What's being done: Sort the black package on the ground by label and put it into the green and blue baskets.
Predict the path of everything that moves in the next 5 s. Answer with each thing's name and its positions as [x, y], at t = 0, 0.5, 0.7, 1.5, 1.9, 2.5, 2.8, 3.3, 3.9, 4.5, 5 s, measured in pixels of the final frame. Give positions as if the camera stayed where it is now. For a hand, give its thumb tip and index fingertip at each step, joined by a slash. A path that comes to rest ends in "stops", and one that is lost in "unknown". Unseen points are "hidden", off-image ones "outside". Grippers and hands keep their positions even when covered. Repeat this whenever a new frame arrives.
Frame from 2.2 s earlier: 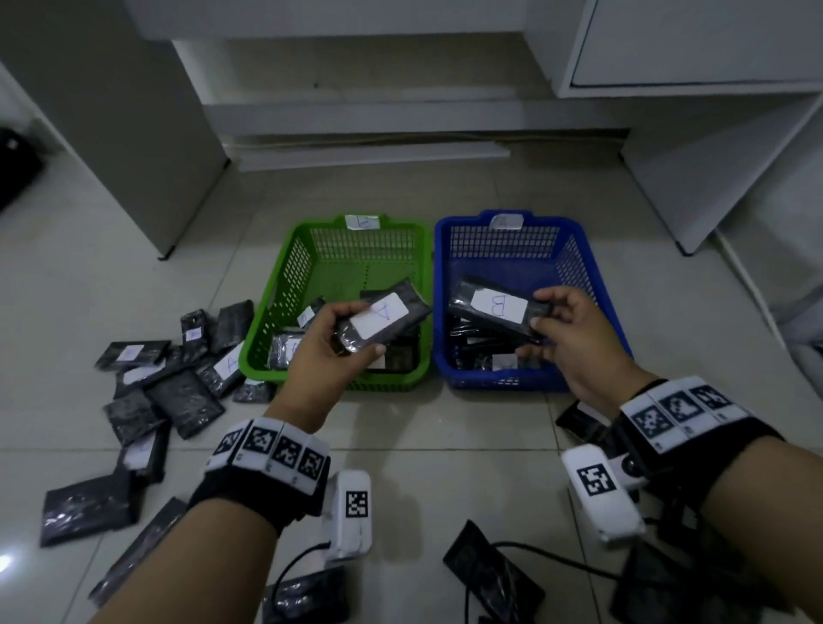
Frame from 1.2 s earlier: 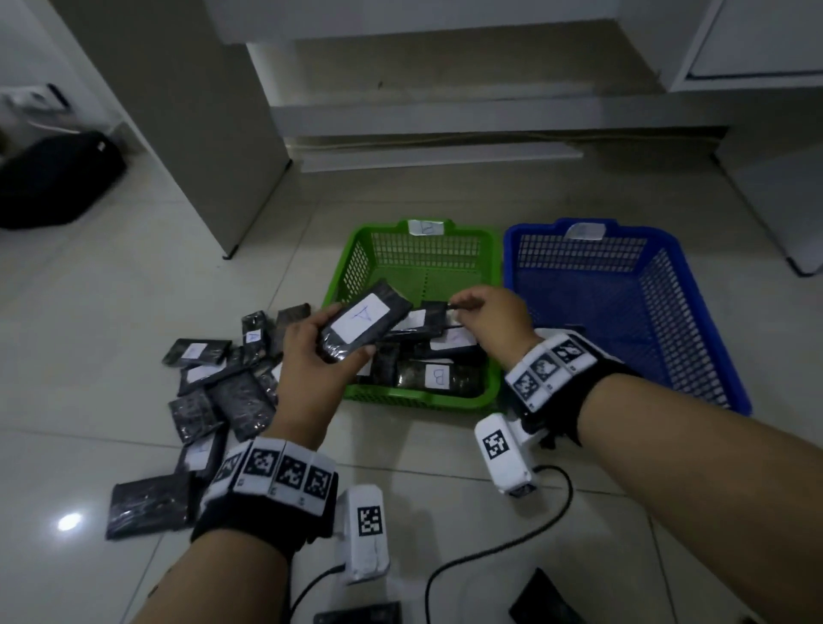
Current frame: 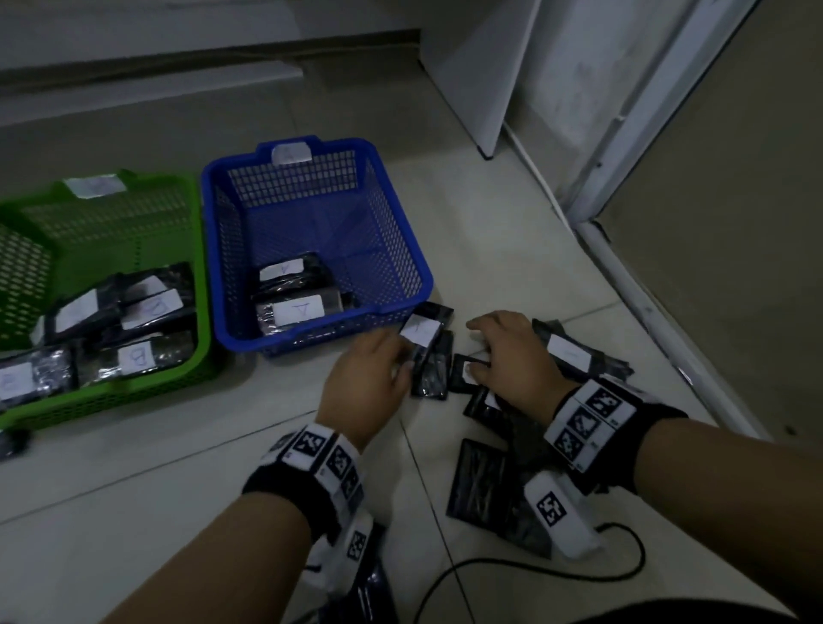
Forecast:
small black package with white label: [423, 328] [426, 336] [433, 323] [345, 258] [371, 275] [368, 280] [372, 270] [363, 279] stops
black package labelled A: [489, 405] [489, 405] [468, 382] [411, 256] [407, 244] [387, 252] [400, 243] [388, 253] [387, 270] stops
slim black package labelled B: [435, 367] [435, 367] [435, 367] [435, 367] [435, 367] [435, 367] [435, 367] [435, 367] [445, 368] [387, 369] [293, 322]
black package labelled A: [468, 373] [468, 373] [468, 373] [468, 373] [468, 373] [468, 373] [468, 373] [468, 373] [475, 373] [441, 342] [360, 291]
left hand: [404, 362]/[404, 349] [428, 353]/[409, 357] [414, 336]/[412, 330] [316, 253]/[313, 257] [357, 272]/[341, 270] [359, 295]/[349, 300] [360, 284]/[350, 276] [348, 271]/[348, 284] [440, 391]/[443, 354] [362, 356]/[371, 347] [262, 325]/[254, 314]
right hand: [470, 370]/[469, 330] [491, 385]/[490, 375] [474, 341]/[471, 343] [432, 249]/[436, 243] [427, 252]/[425, 240] [400, 257]/[399, 248] [412, 251]/[410, 240] [411, 258]/[404, 245] [478, 369]/[471, 349] [440, 329]/[441, 326] [362, 277]/[361, 270]

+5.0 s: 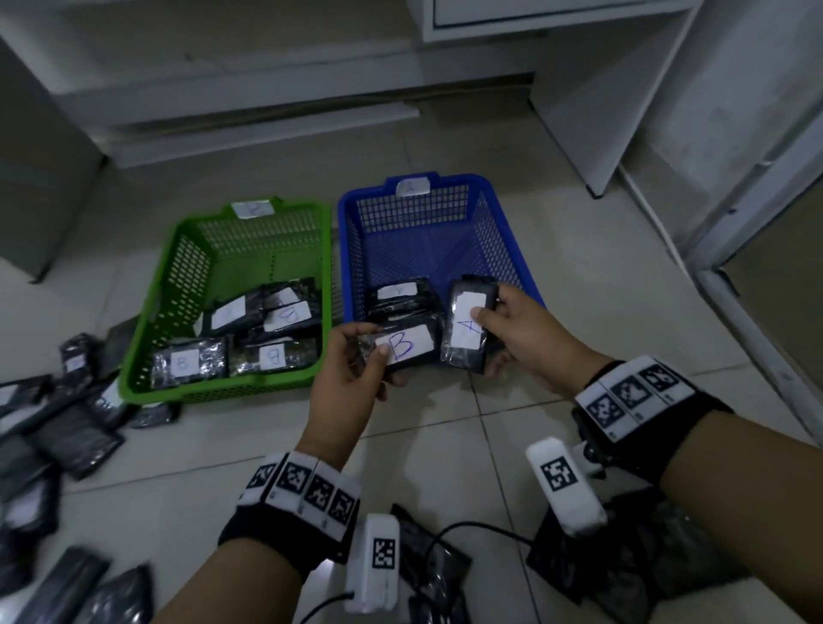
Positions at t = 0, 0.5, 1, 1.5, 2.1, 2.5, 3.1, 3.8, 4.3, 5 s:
slim black package labelled B: [405, 344] [287, 311] [194, 295] [213, 317] [227, 308] stops
black package labelled A: [468, 322] [391, 292] stops
glossy black package labelled A: hidden hidden hidden hidden hidden hidden [639, 455] [493, 338] [285, 305] [177, 343]
thin black package with white label: [691, 423] [691, 423] [691, 423] [691, 423] [691, 423] [635, 447] [667, 417] [561, 349] [377, 306] [259, 294]
left hand: [384, 344]/[378, 334] [265, 329]/[250, 317] [173, 314]/[160, 302] [161, 319]/[164, 309] [346, 351]/[356, 341] [573, 444]/[585, 429] [621, 476]/[609, 434] [471, 345]/[478, 315] [249, 328]/[230, 315] [138, 366]/[125, 346]
right hand: [475, 310]/[473, 303] [399, 285]/[404, 288] [395, 304]/[391, 296] [343, 342]/[346, 332] [467, 407]/[449, 389] [655, 454]/[653, 415] [725, 460]/[704, 412] [622, 378]/[596, 359] [412, 312]/[409, 305] [278, 296]/[263, 292]

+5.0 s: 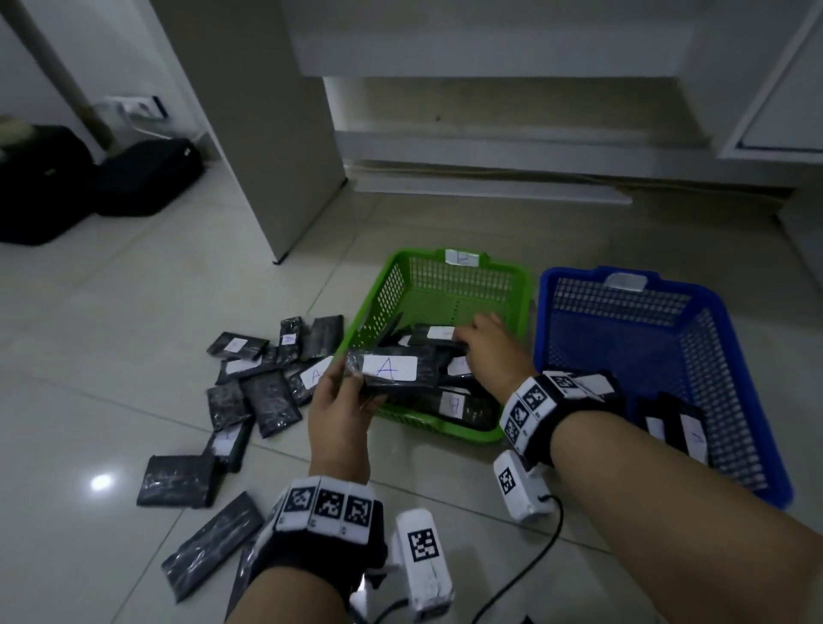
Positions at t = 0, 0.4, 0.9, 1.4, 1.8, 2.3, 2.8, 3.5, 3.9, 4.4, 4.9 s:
glossy black package labelled A: [392, 368] [487, 363] [635, 424] stops
thin black package with white label: [438, 335] [453, 324] stops
olive-black package labelled A: hidden hidden hidden outside outside outside [647, 405] [625, 425] [641, 454] stops
wide black package labelled A: hidden hidden hidden hidden outside outside [752, 439] [648, 372] stops
small black package labelled B: outside outside outside outside outside outside outside outside outside outside [682, 558]
large black package labelled A: outside outside outside outside outside outside outside outside outside outside [820, 595]
left hand: [361, 377]/[354, 355] [456, 364]/[445, 344] [602, 435]/[610, 411] outside outside outside [648, 415]/[619, 389] [605, 420]/[594, 393] [703, 522]/[723, 509] outside [679, 562]/[693, 551]
right hand: [474, 352]/[460, 342] [580, 393]/[563, 380] [814, 553]/[769, 506] outside outside outside [819, 450]/outside [699, 403]/[675, 384] outside outside outside

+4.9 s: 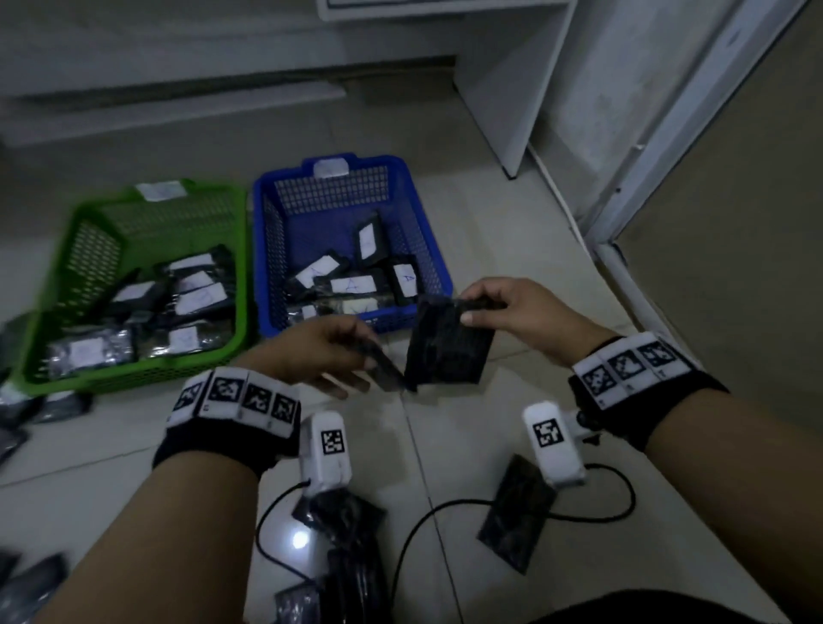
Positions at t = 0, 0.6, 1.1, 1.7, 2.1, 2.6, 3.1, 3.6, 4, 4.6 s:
small black package labelled B: [383, 364] [296, 300] [267, 297] [175, 276] [184, 248] [169, 260] stops
large black package labelled A: [450, 341] [371, 273] [332, 239] [309, 233] [313, 238] stops
long black package labelled A: [517, 512] [517, 512] [517, 512] [517, 512] [517, 512] [517, 512] [517, 512] [517, 512] [517, 512] [454, 439]
black package with barcode label B: [339, 513] [339, 513] [339, 513] [339, 513] [339, 513] [339, 513] [339, 513] [354, 496] [427, 428] [388, 389]
left hand: [369, 366]/[375, 354] [288, 312]/[281, 293] [257, 315]/[229, 294] [156, 293]/[136, 277] [178, 256]/[163, 240] [155, 293]/[169, 274] [254, 424]/[264, 412] [349, 515]/[354, 472] [403, 413]/[417, 428] [364, 385]/[373, 368]
right hand: [464, 322]/[460, 310] [398, 277]/[386, 247] [355, 249]/[351, 237] [321, 245]/[324, 243] [252, 304]/[267, 292] [258, 320]/[269, 293] [321, 377]/[302, 365] [396, 408]/[381, 400] [491, 469]/[474, 440] [477, 451]/[477, 433]

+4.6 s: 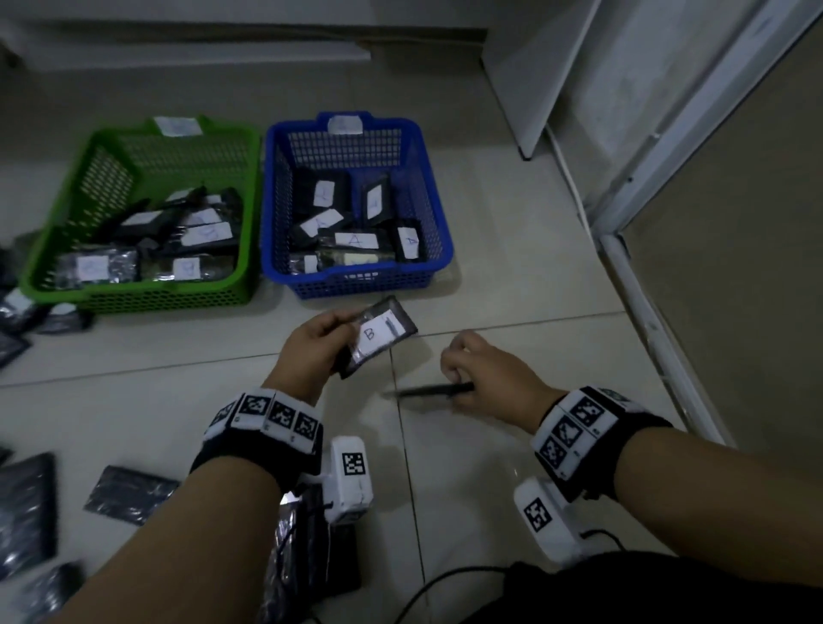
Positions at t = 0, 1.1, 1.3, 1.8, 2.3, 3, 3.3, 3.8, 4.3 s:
long black package labelled A: [435, 389] [257, 216] [299, 194] [316, 190] stops
black package with barcode label B: [377, 335] [115, 271] [157, 235] [216, 245] [218, 239] [197, 238] stops
glossy black package labelled B: [131, 495] hidden hidden hidden hidden [151, 490] [175, 495] [92, 502] [18, 488]
left hand: [355, 328]/[365, 313] [85, 292]/[65, 277] [144, 256]/[112, 239] [166, 226]/[162, 220] [232, 266]/[216, 244] [135, 493]/[105, 460] [133, 522]/[104, 477] [62, 541]/[40, 530] [25, 519]/outside
right hand: [455, 404]/[458, 386] [249, 232]/[257, 209] [298, 201]/[302, 189] [326, 176]/[317, 167] [287, 220]/[271, 217] [197, 426]/[168, 427] [164, 458]/[135, 451] [152, 496]/[147, 484] [199, 582]/[142, 569]

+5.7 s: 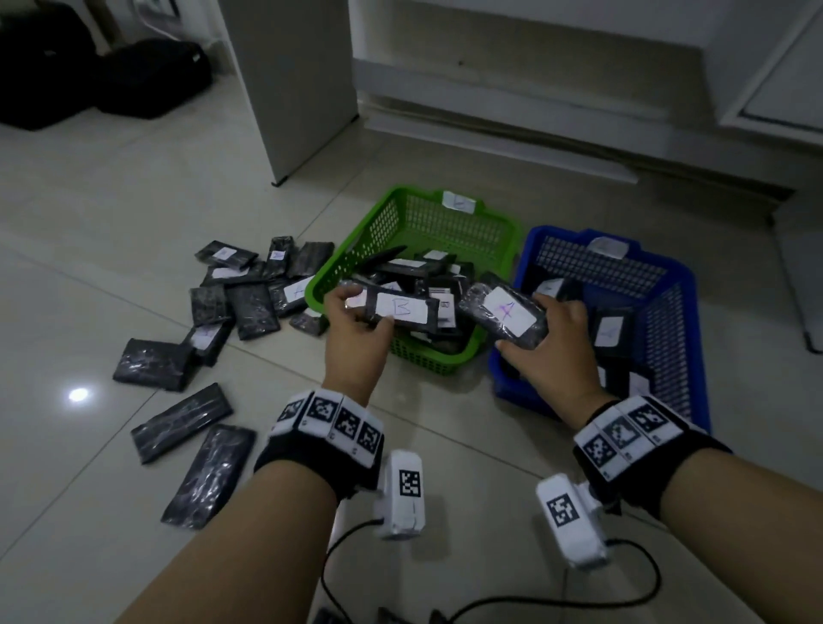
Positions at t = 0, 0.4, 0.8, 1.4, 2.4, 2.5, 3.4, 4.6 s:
glossy black package labelled B: [399, 309] [448, 318] [440, 320] stops
black package with pink A label: [505, 311] [556, 353] [555, 356] [552, 359] [552, 359] [552, 359] hidden hidden
narrow black package with white label: hidden hidden hidden outside [327, 409] [330, 398] [510, 338] [533, 350]
black package with barcode label A: outside outside outside outside [407, 421] [424, 405] [578, 343] [594, 356]
left hand: [384, 318]/[360, 291] [431, 325]/[419, 304] [377, 379]/[385, 361] outside/[349, 601] [349, 442]/[323, 432] [355, 438]/[329, 425] [522, 380]/[501, 365] [396, 506]/[414, 509]
right hand: [496, 345]/[529, 297] [555, 383]/[580, 336] [524, 388]/[515, 358] [409, 564]/[384, 560] [422, 436]/[442, 424] [433, 429]/[462, 408] [569, 368]/[587, 345] [501, 602]/[480, 558]

